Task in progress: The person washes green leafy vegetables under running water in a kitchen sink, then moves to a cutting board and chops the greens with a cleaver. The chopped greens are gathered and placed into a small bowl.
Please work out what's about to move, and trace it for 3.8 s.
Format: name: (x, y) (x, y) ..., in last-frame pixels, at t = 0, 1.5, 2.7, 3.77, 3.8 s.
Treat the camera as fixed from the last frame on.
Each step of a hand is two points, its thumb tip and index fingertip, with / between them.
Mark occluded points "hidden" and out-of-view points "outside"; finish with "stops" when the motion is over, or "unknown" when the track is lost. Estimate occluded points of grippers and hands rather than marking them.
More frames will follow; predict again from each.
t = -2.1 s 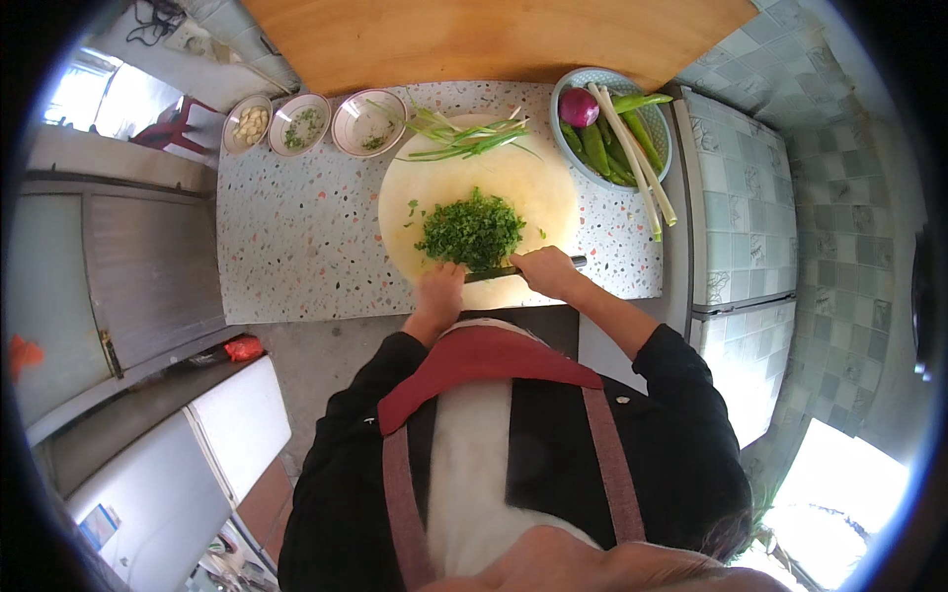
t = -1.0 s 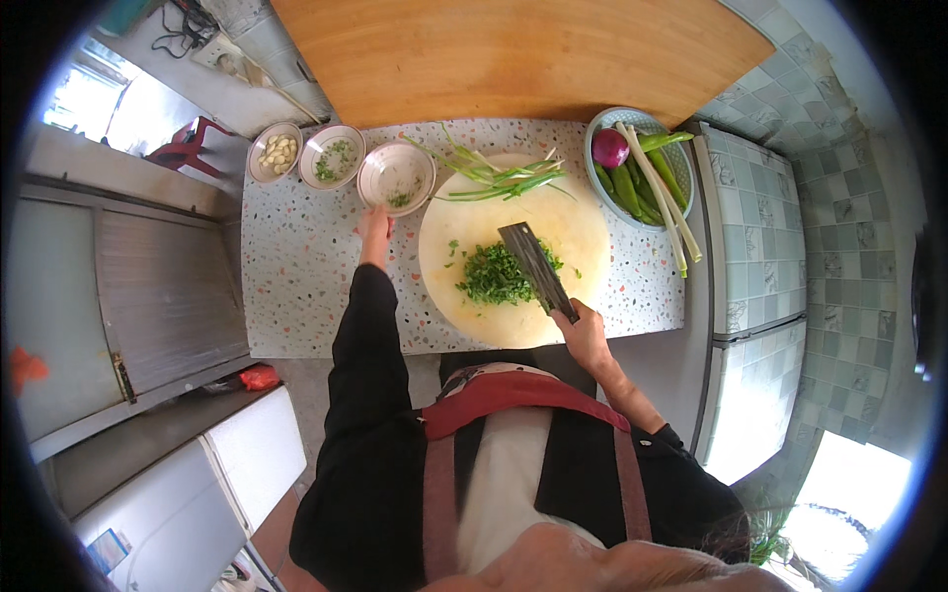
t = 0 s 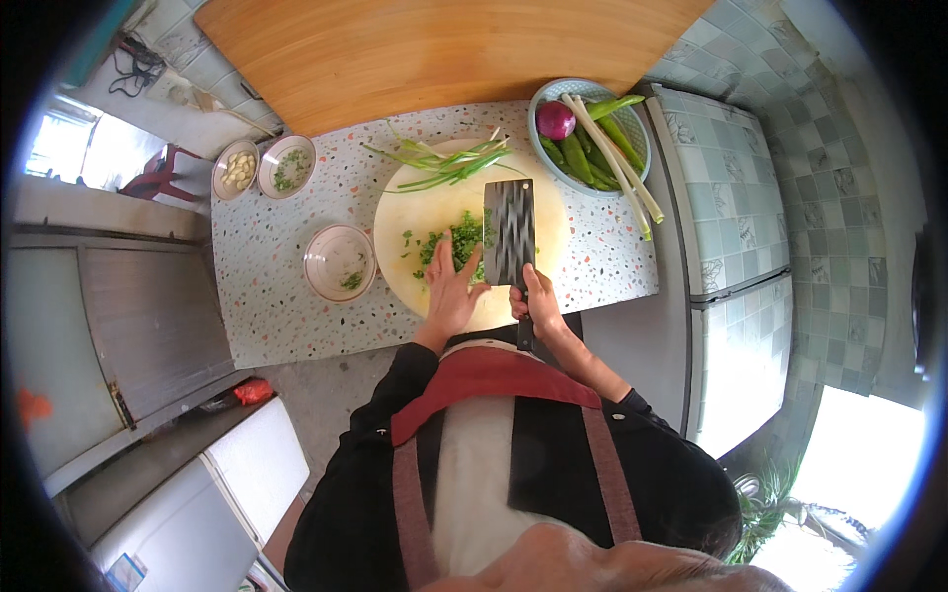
steel cleaver with black handle: (510, 234) (499, 257) (531, 243) (416, 254) (406, 257)
pile of chopped greens: (462, 247) (479, 251) (473, 250) (397, 254) (387, 256)
left hand: (490, 288)/(482, 245) (461, 246)/(453, 225) (457, 263)/(426, 229) (396, 254)/(368, 240) (384, 256)/(359, 243)
right hand: (528, 264)/(516, 279) (533, 296)/(541, 278) (543, 277)/(548, 295) (443, 293)/(453, 306) (434, 294)/(444, 307)

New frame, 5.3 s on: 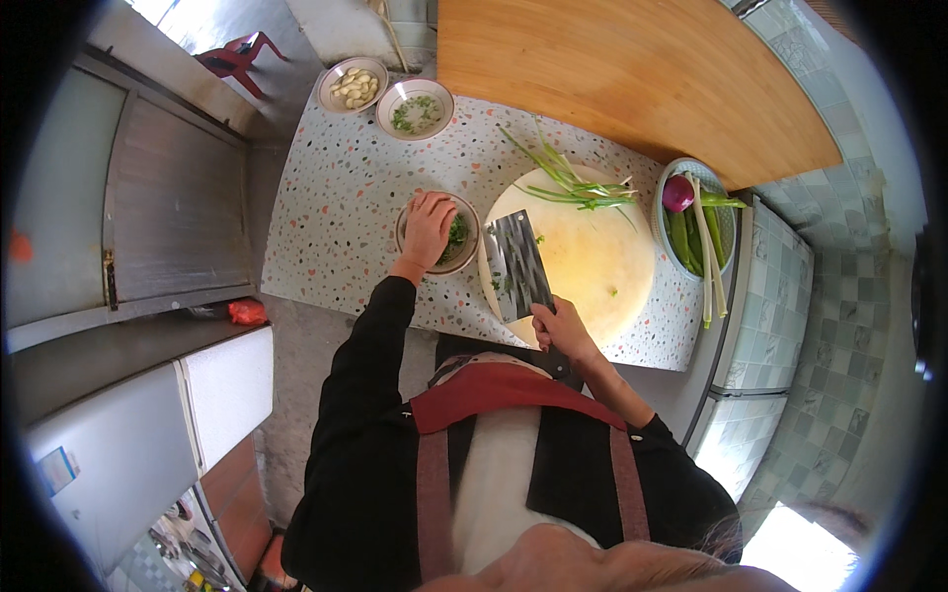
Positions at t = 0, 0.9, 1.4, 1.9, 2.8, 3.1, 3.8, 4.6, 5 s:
steel cleaver with black handle: (517, 265) (486, 238) (485, 240) (483, 223) (446, 275) (446, 264) (464, 230) (479, 246) (485, 251)
left hand: (453, 211)/(452, 203) (443, 234)/(441, 229) (462, 244)/(474, 210) (456, 256)/(476, 223) (416, 223)/(433, 203) (404, 227)/(433, 210) (375, 242)/(417, 222) (391, 221)/(392, 226) (485, 267)/(474, 234)
right hand: (531, 307)/(536, 316) (503, 283)/(511, 294) (502, 283)/(507, 289) (502, 270)/(505, 275) (495, 304)/(491, 302) (493, 290)/(492, 287) (501, 268)/(502, 265) (515, 283)/(522, 265) (512, 288)/(513, 272)

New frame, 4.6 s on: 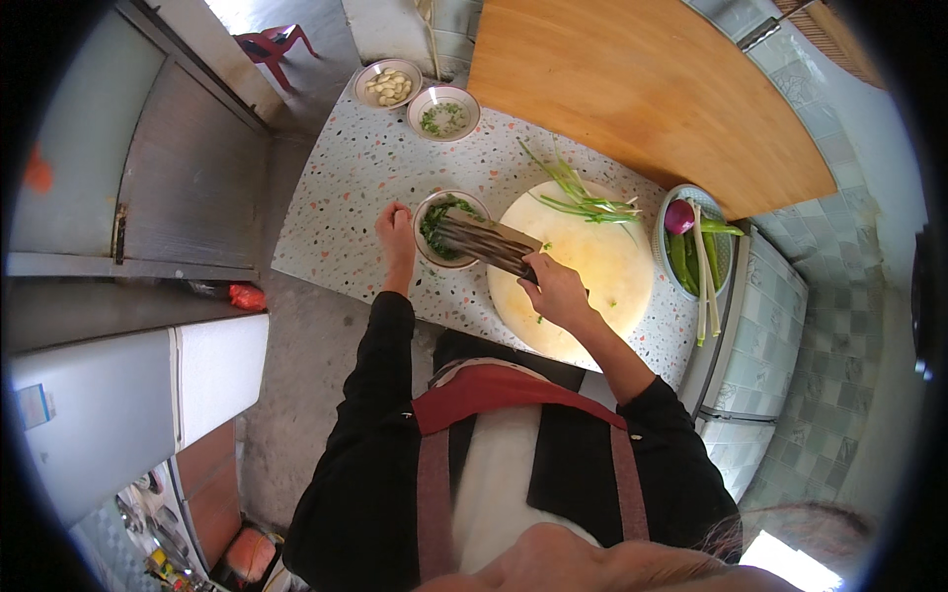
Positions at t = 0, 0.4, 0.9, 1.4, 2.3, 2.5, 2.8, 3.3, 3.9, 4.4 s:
steel cleaver with black handle: (492, 243) (496, 250) (569, 287) (596, 323) (561, 298) (524, 270) (489, 235) (501, 228) (479, 228) (480, 221)
left hand: (410, 212)/(411, 217) (494, 265)/(488, 233) (442, 221)/(438, 206) (533, 252)/(538, 241) (544, 298)/(544, 272) (537, 287)/(530, 251) (471, 239)/(461, 208) (470, 239)/(469, 212) (452, 263)/(455, 239) (437, 271)/(443, 259)
right hand: (522, 281)/(530, 265) (518, 288)/(520, 272) (588, 339)/(594, 332) (583, 357)/(577, 368) (553, 335)/(552, 347) (525, 314)/(524, 323) (500, 279)/(500, 285) (510, 274)/(513, 283) (513, 268)/(515, 271) (512, 252)/(516, 253)

